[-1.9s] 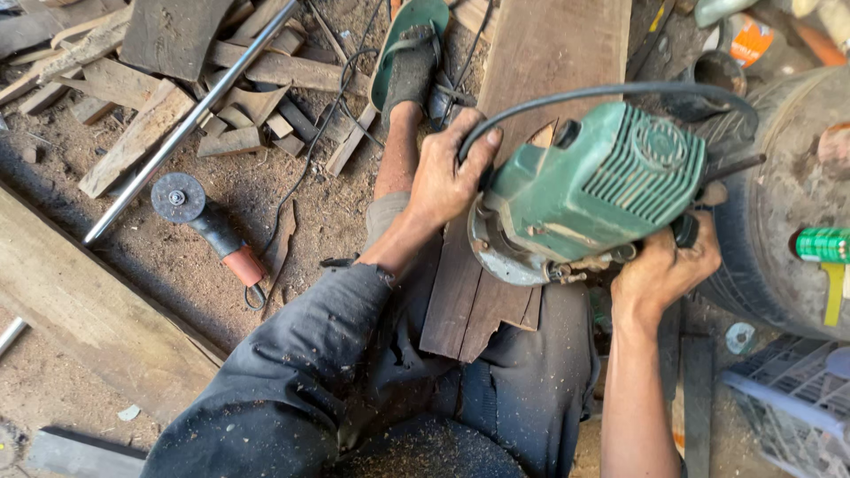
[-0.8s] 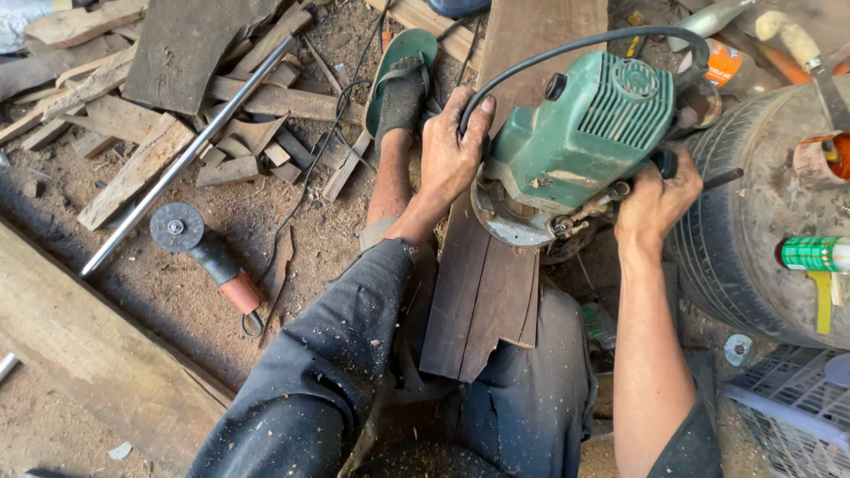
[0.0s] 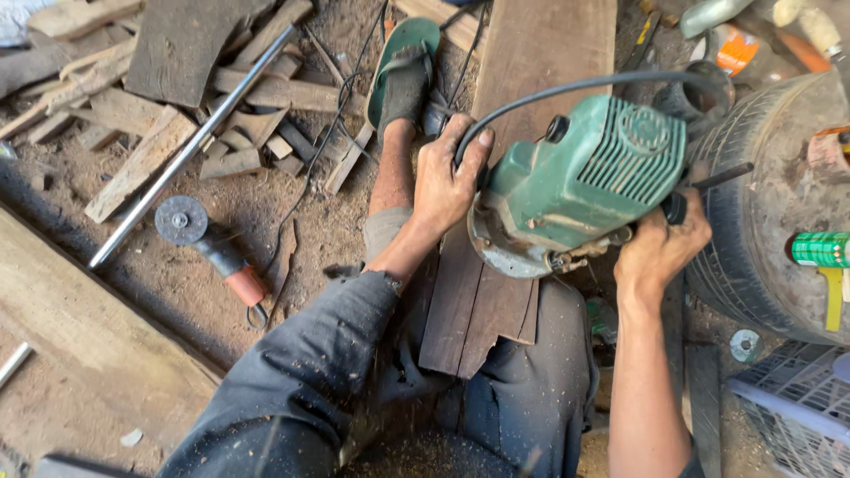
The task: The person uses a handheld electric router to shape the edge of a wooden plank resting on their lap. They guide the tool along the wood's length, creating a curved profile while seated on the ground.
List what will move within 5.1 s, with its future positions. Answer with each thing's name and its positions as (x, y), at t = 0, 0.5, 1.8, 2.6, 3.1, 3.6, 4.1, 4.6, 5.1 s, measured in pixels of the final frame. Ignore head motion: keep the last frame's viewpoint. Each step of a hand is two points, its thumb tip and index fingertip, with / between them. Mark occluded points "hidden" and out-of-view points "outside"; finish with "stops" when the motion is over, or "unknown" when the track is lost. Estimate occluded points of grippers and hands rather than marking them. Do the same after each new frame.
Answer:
green electric router: (580, 183) (589, 155) (581, 192) (595, 140) (595, 139) (596, 140) (597, 151) (595, 155) (599, 160)
left hand: (484, 135)/(478, 143) (498, 105)/(488, 115) (490, 140)/(482, 151) (499, 87)/(491, 103) (501, 84)/(495, 102) (501, 88)/(494, 100) (500, 94)/(494, 110) (501, 99)/(491, 111) (504, 104)/(497, 117)
right hand: (650, 207)/(648, 196) (661, 175)/(658, 155) (657, 209)/(653, 206) (669, 168)/(666, 162) (666, 166)/(662, 164) (668, 170)/(666, 162) (666, 182)/(662, 176) (666, 185)/(661, 178) (669, 193)/(666, 191)

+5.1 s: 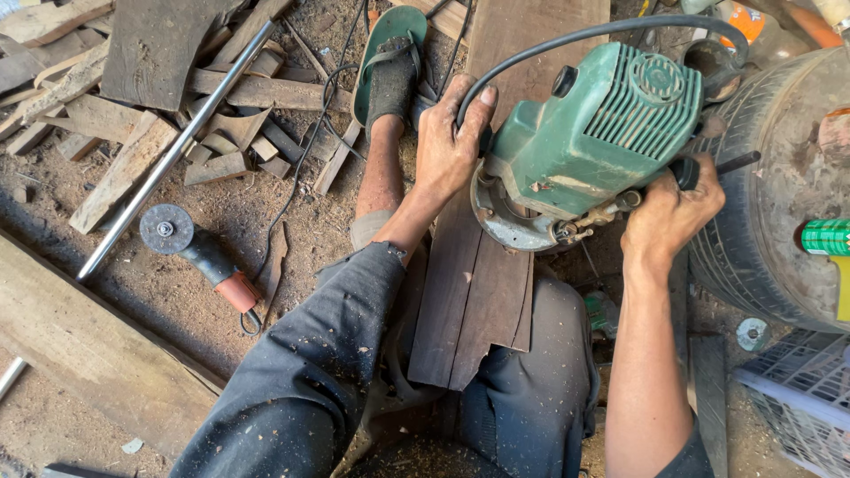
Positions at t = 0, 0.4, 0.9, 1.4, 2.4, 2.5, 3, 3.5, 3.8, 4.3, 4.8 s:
green electric router: (590, 146) (586, 139) (585, 151) (585, 157) (587, 174) (588, 173) (586, 176) (590, 181) (593, 189) (592, 181) (588, 190)
left hand: (488, 93)/(482, 107) (485, 90)/(482, 107) (486, 100)/(480, 114) (488, 103)/(481, 118) (489, 113)/(480, 131) (488, 114)/(480, 132) (489, 117)/(480, 133) (491, 121)/(483, 137) (497, 129)/(488, 147) (499, 119)/(488, 138) (496, 127)/(485, 146)
right hand: (664, 176)/(660, 175) (664, 166)/(661, 170) (664, 182)/(660, 179) (663, 190)/(659, 191) (661, 204)/(658, 198) (662, 205)/(659, 201) (659, 209)/(658, 207) (665, 215)/(662, 210) (668, 221)/(664, 218) (668, 222)/(667, 221) (665, 229)/(663, 225)

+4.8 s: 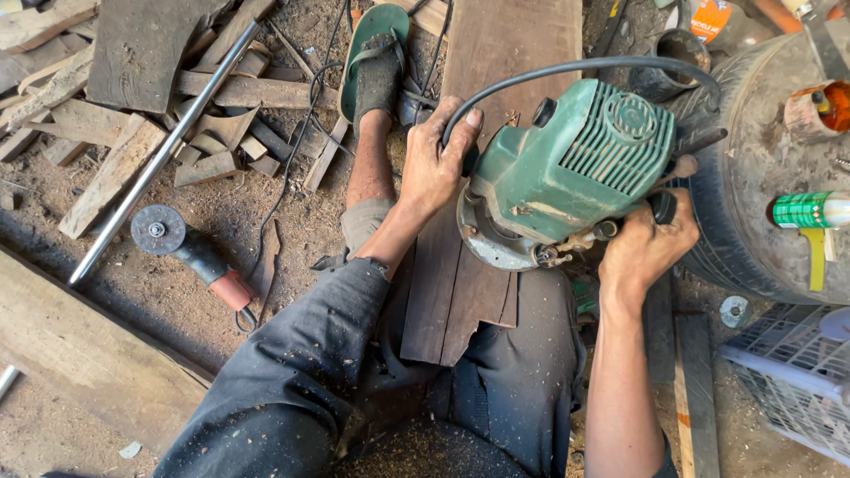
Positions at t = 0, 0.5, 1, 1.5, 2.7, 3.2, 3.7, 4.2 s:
green electric router: (567, 174) (567, 179) (569, 155) (569, 155) (567, 134) (570, 144) (571, 147) (570, 118)
left hand: (475, 115)/(466, 135) (476, 119)/(470, 135) (475, 106)/(467, 118) (473, 107)/(465, 118) (468, 83)/(465, 99) (473, 91)/(468, 111) (472, 93)/(468, 112) (470, 64)/(470, 87)
right hand: (643, 210)/(641, 206) (640, 208)/(636, 205) (641, 180)/(639, 168) (638, 176)/(637, 159) (644, 161)/(639, 156) (641, 173)/(640, 176) (643, 174)/(640, 171) (642, 152)/(642, 154)

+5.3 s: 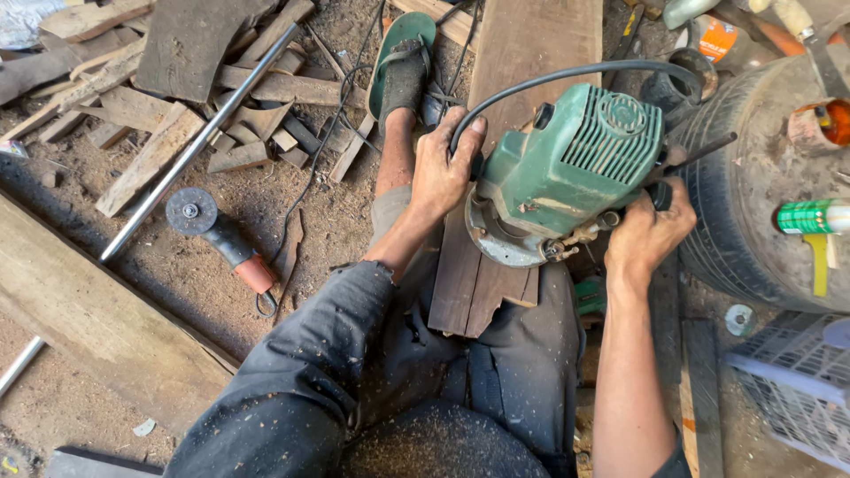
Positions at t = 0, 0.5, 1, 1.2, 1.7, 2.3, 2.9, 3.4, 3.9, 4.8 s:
green electric router: (566, 175) (568, 189) (571, 201) (571, 203) (572, 188) (556, 156) (562, 213) (561, 184) (556, 147) (557, 201)
left hand: (478, 122)/(470, 137) (482, 135)/(475, 146) (482, 148)/(475, 159) (483, 149)/(474, 161) (481, 136)/(472, 147) (470, 105)/(465, 120) (475, 162)/(467, 171) (471, 131)/(466, 143) (466, 98)/(463, 111) (468, 151)/(458, 164)
right hand: (638, 195)/(636, 185) (641, 209)/(637, 205) (640, 221)/(638, 212) (638, 222)/(639, 210) (643, 208)/(642, 208) (628, 183)/(628, 176) (631, 236)/(632, 221) (633, 211)/(633, 207) (626, 178)/(627, 173) (625, 219)/(625, 213)

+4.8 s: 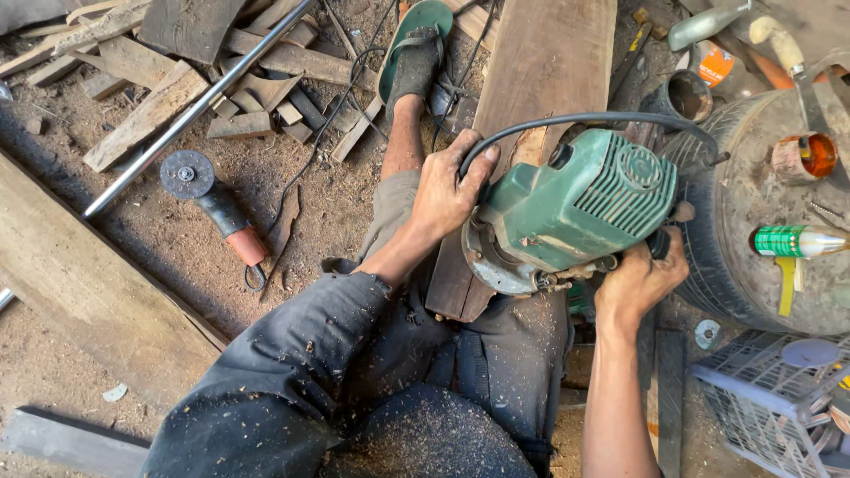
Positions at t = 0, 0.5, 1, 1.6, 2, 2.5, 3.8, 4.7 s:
green electric router: (571, 211) (573, 186) (574, 154) (577, 114) (570, 163) (576, 204) (574, 164) (581, 152)
left hand: (490, 152)/(477, 163) (493, 122)/(488, 130) (492, 93)/(484, 103) (498, 52)/(490, 65) (487, 103)/(482, 113) (489, 149)/(484, 156) (487, 106)/(484, 114) (501, 91)/(490, 104)
right hand: (635, 236)/(636, 230) (636, 221)/(636, 215) (636, 189)/(637, 180) (643, 143)/(644, 143) (630, 190)/(635, 172) (644, 227)/(641, 212) (638, 196)/(640, 197) (639, 184)/(648, 163)

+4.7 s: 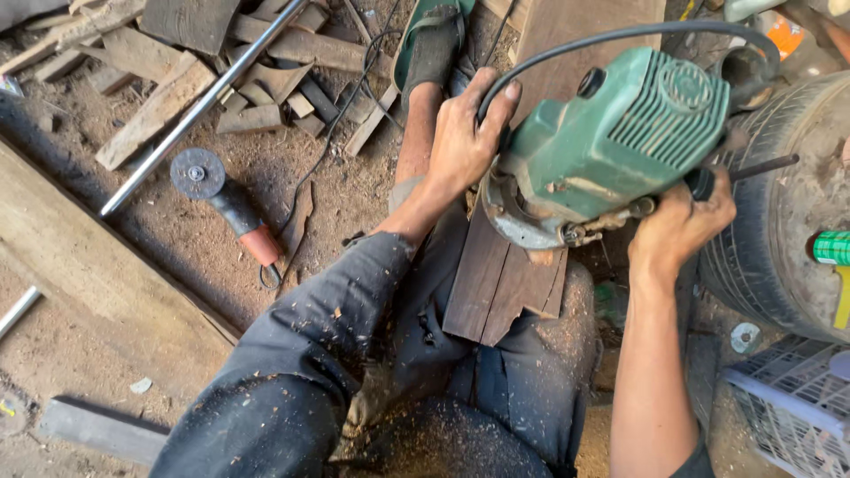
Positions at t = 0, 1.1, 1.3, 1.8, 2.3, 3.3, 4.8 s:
green electric router: (604, 149) (597, 189) (596, 188) (594, 176) (604, 159) (619, 137) (634, 152)
left hand: (514, 84)/(502, 97) (501, 120)/(493, 129) (500, 120)/(493, 128) (498, 108)/(497, 113) (508, 93)/(499, 105) (524, 70)/(514, 82) (538, 87)/(528, 92)
right hand: (669, 182)/(680, 158) (663, 228)/(667, 225) (663, 226)/(664, 226) (665, 214)/(667, 213) (674, 201)/(674, 195) (683, 186)/(690, 176) (697, 186)/(706, 157)

